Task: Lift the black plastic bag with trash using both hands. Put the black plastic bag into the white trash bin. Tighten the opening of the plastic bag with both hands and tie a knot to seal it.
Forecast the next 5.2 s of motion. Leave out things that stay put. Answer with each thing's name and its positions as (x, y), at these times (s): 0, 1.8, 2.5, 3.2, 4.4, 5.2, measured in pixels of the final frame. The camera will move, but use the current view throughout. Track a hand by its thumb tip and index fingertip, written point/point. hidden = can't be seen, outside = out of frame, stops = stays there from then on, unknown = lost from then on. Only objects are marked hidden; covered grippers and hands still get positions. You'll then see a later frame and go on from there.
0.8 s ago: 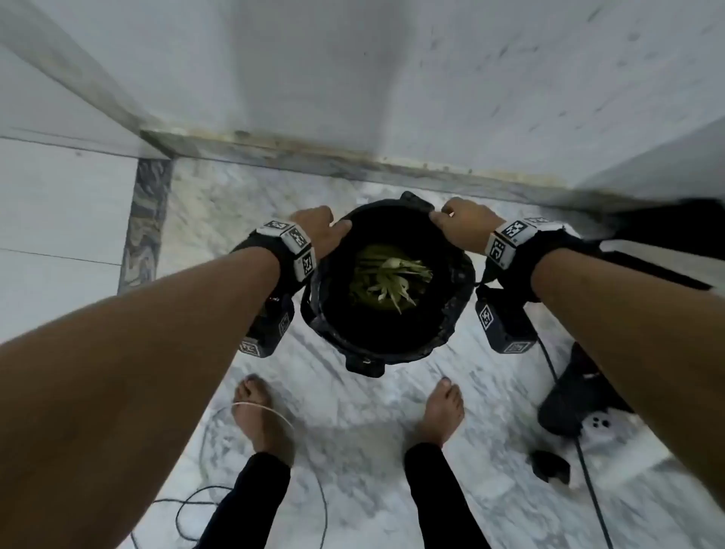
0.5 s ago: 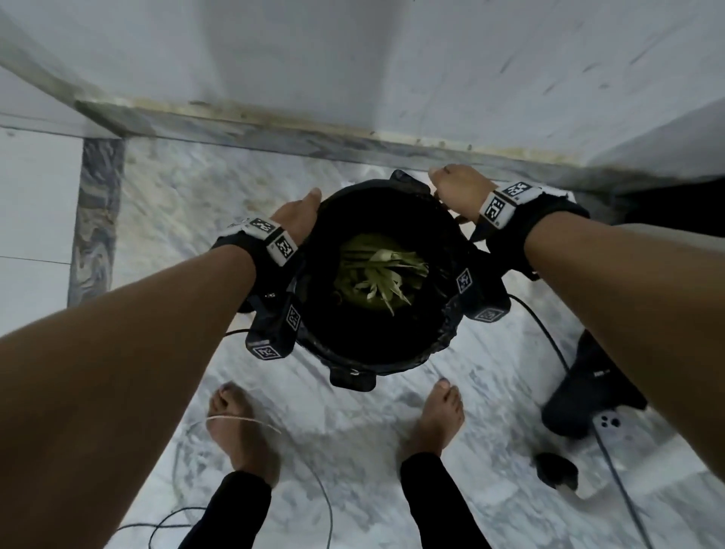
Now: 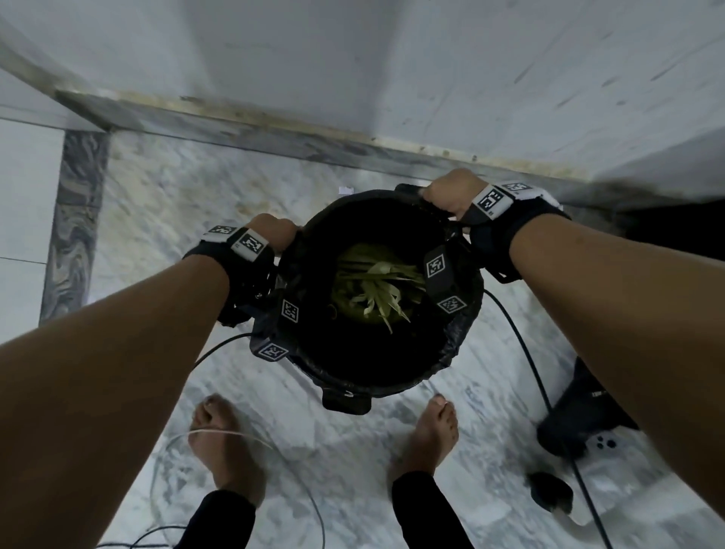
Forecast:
black plastic trash bag: (377, 294) (365, 287) (375, 286) (397, 313) (367, 345) (380, 302)
left hand: (285, 234)/(287, 230) (306, 376)/(319, 361) (301, 350)/(303, 364) (267, 249)/(264, 260) (352, 335)/(344, 317) (267, 279)/(284, 272)
right hand: (423, 190)/(427, 194) (453, 345)/(444, 343) (495, 346)/(499, 350) (553, 266)/(576, 291) (391, 299)/(407, 279) (472, 302)/(454, 298)

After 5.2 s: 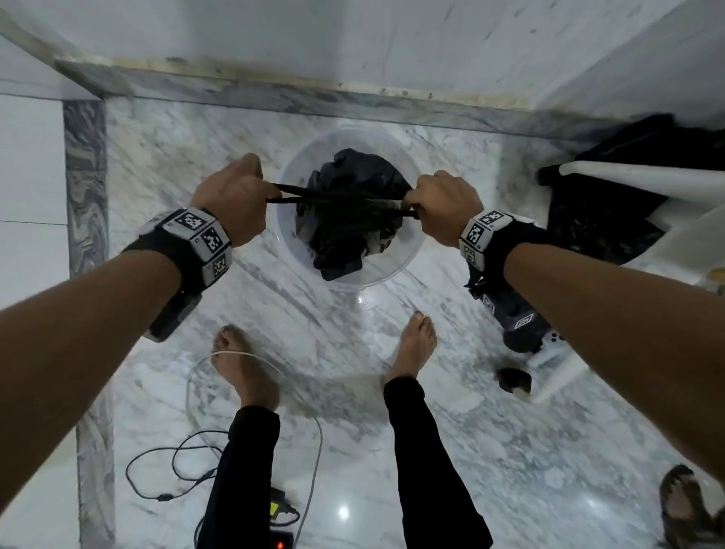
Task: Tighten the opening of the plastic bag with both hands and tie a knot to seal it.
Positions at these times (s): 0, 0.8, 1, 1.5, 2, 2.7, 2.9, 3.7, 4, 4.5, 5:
black plastic trash bag: (350, 211) (353, 220) (347, 225) (347, 224) (349, 216) (339, 227) (338, 231) (351, 219) stops
left hand: (261, 195)/(274, 192) (261, 164)/(269, 164) (266, 160)/(289, 159) (260, 187)/(290, 175) (279, 196)/(301, 165) (352, 167)/(348, 164) (343, 174)/(340, 166) (292, 196)/(294, 197) (287, 203)/(295, 203) (283, 204)/(289, 203) (283, 204)/(287, 203)
right hand: (421, 204)/(409, 206) (423, 227)/(441, 228) (408, 239)/(430, 245) (407, 171)/(425, 194) (413, 192)/(403, 160) (346, 187)/(353, 141) (342, 189)/(345, 145) (426, 210)/(418, 207) (427, 208)/(425, 213) (430, 211)/(435, 216) (429, 213)/(437, 217)

